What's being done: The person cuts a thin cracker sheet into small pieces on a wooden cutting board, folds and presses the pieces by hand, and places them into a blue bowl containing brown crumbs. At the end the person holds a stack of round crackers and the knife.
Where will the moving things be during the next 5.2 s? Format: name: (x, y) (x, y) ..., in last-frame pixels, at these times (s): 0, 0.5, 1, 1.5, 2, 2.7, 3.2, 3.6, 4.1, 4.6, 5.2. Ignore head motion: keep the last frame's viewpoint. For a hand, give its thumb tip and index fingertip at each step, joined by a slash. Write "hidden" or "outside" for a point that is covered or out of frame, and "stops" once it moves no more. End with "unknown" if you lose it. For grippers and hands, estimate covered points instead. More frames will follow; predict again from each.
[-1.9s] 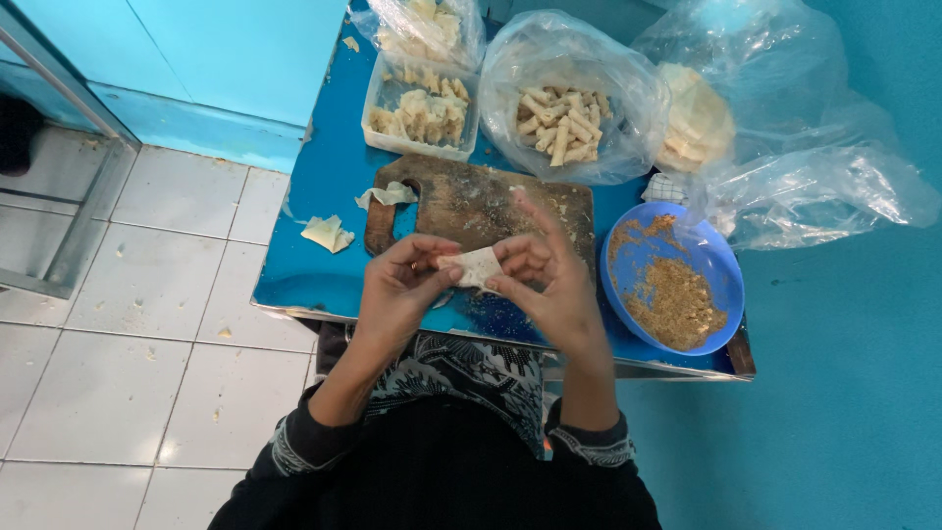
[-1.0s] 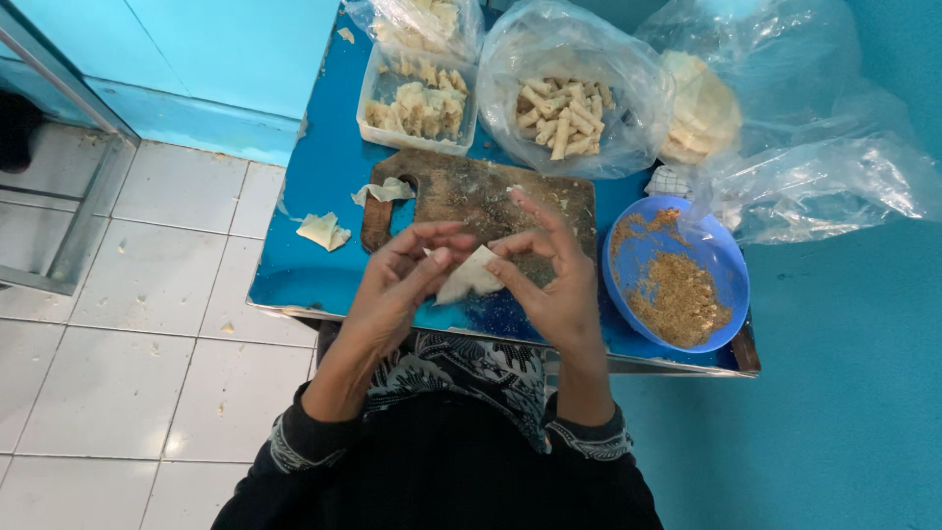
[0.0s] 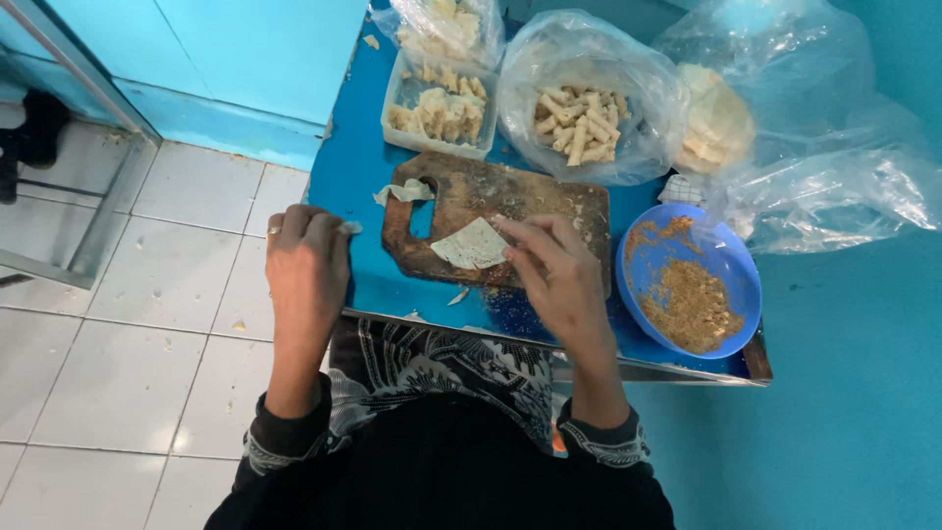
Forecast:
fan-shaped speckled wrapper sheet: (471, 246) (459, 225) (471, 216) stops
pale yellowish wrapper piece: (349, 228) (389, 227) (453, 253) (486, 253) (480, 271) (468, 267) (480, 256) (485, 249) stops
left hand: (341, 226)/(339, 221) (380, 241)/(375, 212) (430, 262)/(434, 228) (370, 236)/(363, 206) (473, 285)/(464, 243) (459, 268)/(461, 241) (463, 248)/(461, 212) (465, 241)/(465, 230) (469, 229)/(392, 158) (444, 233)/(431, 190) (469, 251)/(462, 243)
right hand: (509, 250)/(504, 216) (482, 242)/(470, 204) (476, 239)/(481, 201) (499, 241)/(500, 212) (481, 250)/(490, 210) (513, 247)/(526, 205) (490, 246)/(504, 200) (499, 236)/(508, 188) (516, 240)/(531, 190) (519, 197)/(510, 153) (480, 151)/(471, 144)

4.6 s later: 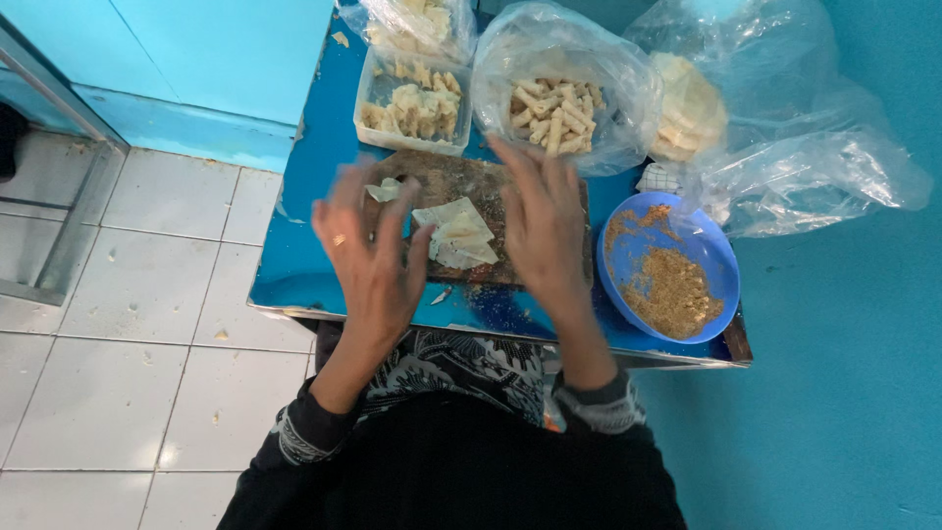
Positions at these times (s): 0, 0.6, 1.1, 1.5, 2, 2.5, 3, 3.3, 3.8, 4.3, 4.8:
left hand: (426, 231)/(410, 188) (452, 248)/(445, 241) (454, 250)/(447, 236) (454, 252)/(446, 239) (451, 249)/(444, 238) (449, 252)/(443, 240) (450, 251)/(443, 240) (451, 252)/(446, 238) (449, 252)/(442, 241) (431, 251)/(426, 233) (389, 263)/(383, 253)
right hand: (500, 191)/(488, 148) (458, 147)/(449, 140) (510, 228)/(461, 199) (522, 237)/(459, 210) (534, 200)/(472, 164) (442, 150)/(437, 150) (469, 162)/(457, 142) (507, 242)/(456, 211) (523, 197)/(470, 162) (646, 292)/(629, 227) (620, 313)/(612, 260)

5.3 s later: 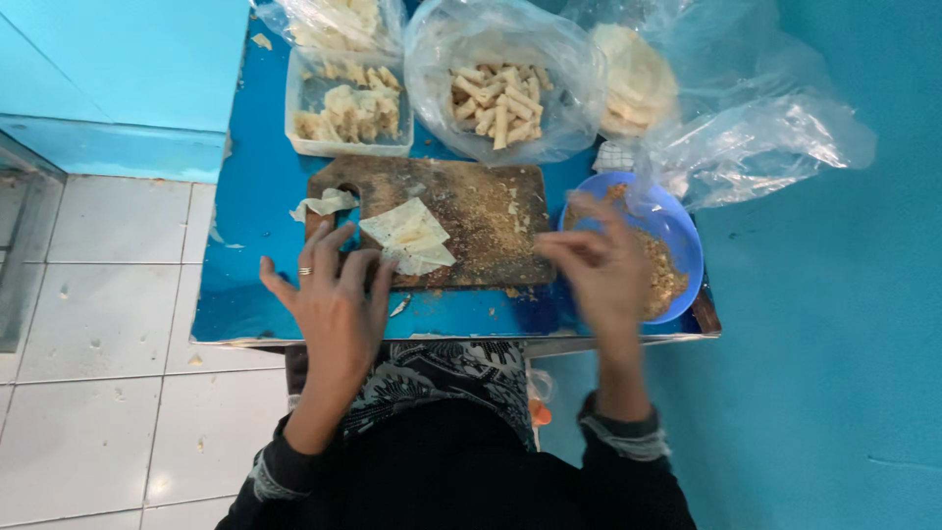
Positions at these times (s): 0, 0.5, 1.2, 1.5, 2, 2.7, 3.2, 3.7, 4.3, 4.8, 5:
left hand: (390, 263)/(375, 263) (399, 263)/(391, 265) (406, 259)/(408, 237) (407, 261)/(390, 227) (409, 258)/(405, 227) (396, 260)/(393, 251) (392, 263)/(400, 244) (388, 270)/(401, 247) (400, 260)/(406, 247) (407, 249)/(400, 243) (408, 265)/(401, 256)
right hand: (544, 247)/(572, 200) (450, 256)/(426, 224) (456, 261)/(444, 240) (445, 259)/(444, 228) (446, 259)/(444, 233) (445, 265)/(443, 238) (442, 264)/(440, 239) (440, 261)/(429, 241) (427, 283)/(423, 246) (426, 264)/(422, 251) (425, 248)/(424, 239)

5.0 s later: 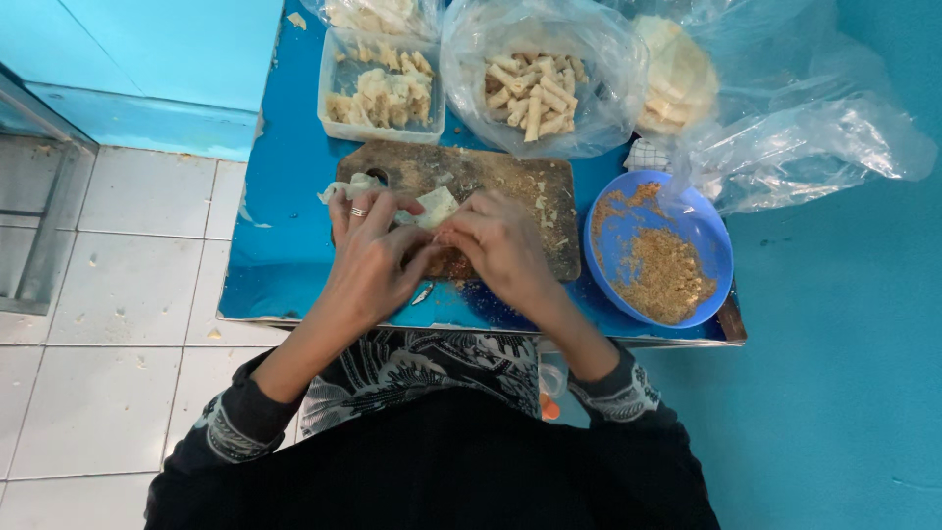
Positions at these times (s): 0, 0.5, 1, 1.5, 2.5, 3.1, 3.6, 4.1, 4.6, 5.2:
pale yellowish wrapper piece: (434, 233) (440, 235) (439, 231) (443, 229) (436, 214) (463, 176) (450, 248) (444, 250) (449, 250) (457, 281)
left hand: (429, 254)/(423, 244) (430, 248)/(423, 243) (426, 234)/(428, 227) (429, 235)/(428, 229) (433, 233)/(432, 202) (435, 233)/(422, 192) (444, 254)/(436, 242) (432, 251)/(428, 235) (452, 264)/(443, 242) (449, 292)/(447, 276)
right hand: (447, 237)/(447, 228) (461, 246)/(451, 233) (445, 238)/(455, 225) (453, 232)/(458, 216) (444, 194)/(454, 183) (470, 187)/(470, 178) (462, 262)/(451, 251) (451, 275)/(473, 194) (446, 273)/(484, 226) (475, 272)/(482, 221)

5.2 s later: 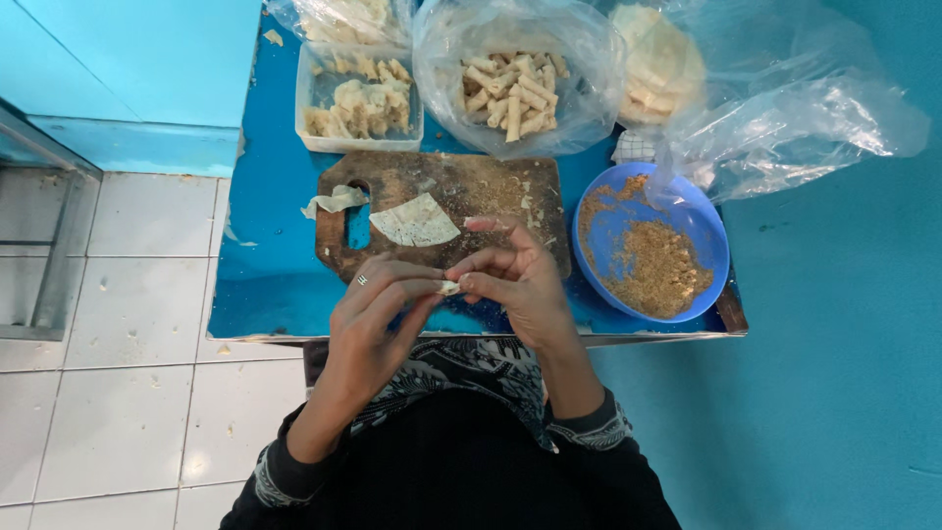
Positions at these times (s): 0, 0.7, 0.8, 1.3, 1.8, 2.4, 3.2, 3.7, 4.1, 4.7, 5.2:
pale yellowish wrapper piece: (447, 287) (435, 282) (435, 283) (435, 278) (352, 264) (375, 255) (389, 257) (386, 256) (388, 257) (384, 259) (380, 254)
knife with dark wooden handle: (730, 308) (730, 308) (730, 308) (730, 308) (730, 308) (731, 296) (734, 375) (494, 328) (483, 332) stops
left hand: (439, 299)/(435, 284) (432, 294)/(431, 283) (431, 294)/(427, 281) (428, 292)/(431, 278) (345, 277)/(341, 275) (368, 261)/(359, 235) (389, 262)/(385, 250) (388, 264)/(383, 259) (384, 265)/(381, 262) stops
right hand: (466, 277)/(472, 224) (446, 285)/(471, 245) (454, 284)/(470, 241) (440, 283)/(465, 248) (737, 294)/(780, 279) (718, 296)/(748, 267) (738, 402)/(759, 376) (525, 352)/(525, 325) (516, 362)/(514, 334) (509, 364)/(505, 336) (510, 365)/(505, 336)

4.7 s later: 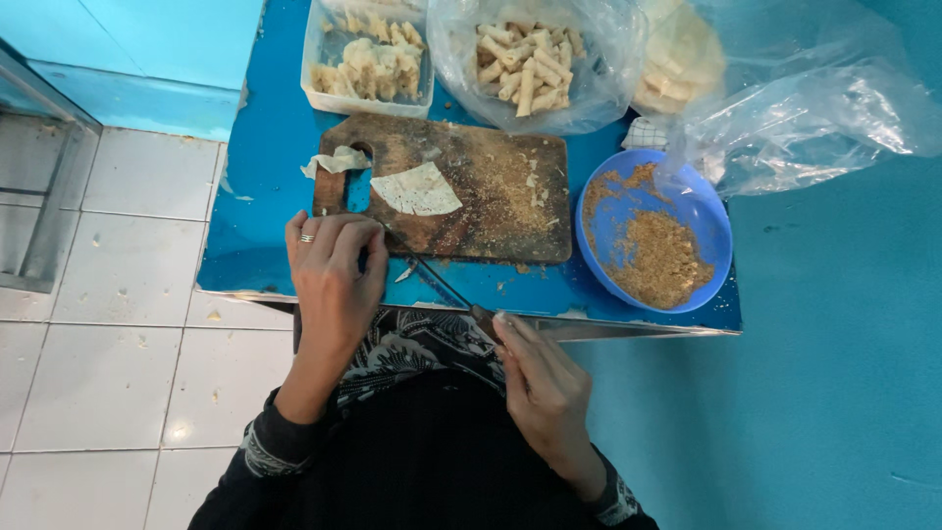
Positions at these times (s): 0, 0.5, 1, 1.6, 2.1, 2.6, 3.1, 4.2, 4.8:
pale yellowish wrapper piece: (381, 228) (377, 223) (380, 225) (380, 230) (374, 228) (376, 244) (396, 258) (464, 302) (450, 303)
knife with dark wooden handle: (474, 311) (473, 314) (479, 311) (459, 309) (469, 316) (652, 346) (724, 304) stops
left hand: (375, 235)/(374, 230) (375, 231)/(371, 230) (376, 232)/(373, 233) (380, 242)/(378, 236) (374, 238)/(370, 234) (374, 244)/(366, 227) (398, 263)/(391, 249) (461, 310)/(461, 288) (454, 313)/(450, 295)
right hand: (499, 346)/(498, 316) (500, 346)/(498, 316) (506, 344)/(509, 315) (485, 346)/(485, 315) (496, 350)/(492, 319) (661, 384)/(679, 367) (717, 318)/(754, 309) (498, 327)/(522, 281) (487, 297)/(498, 266)

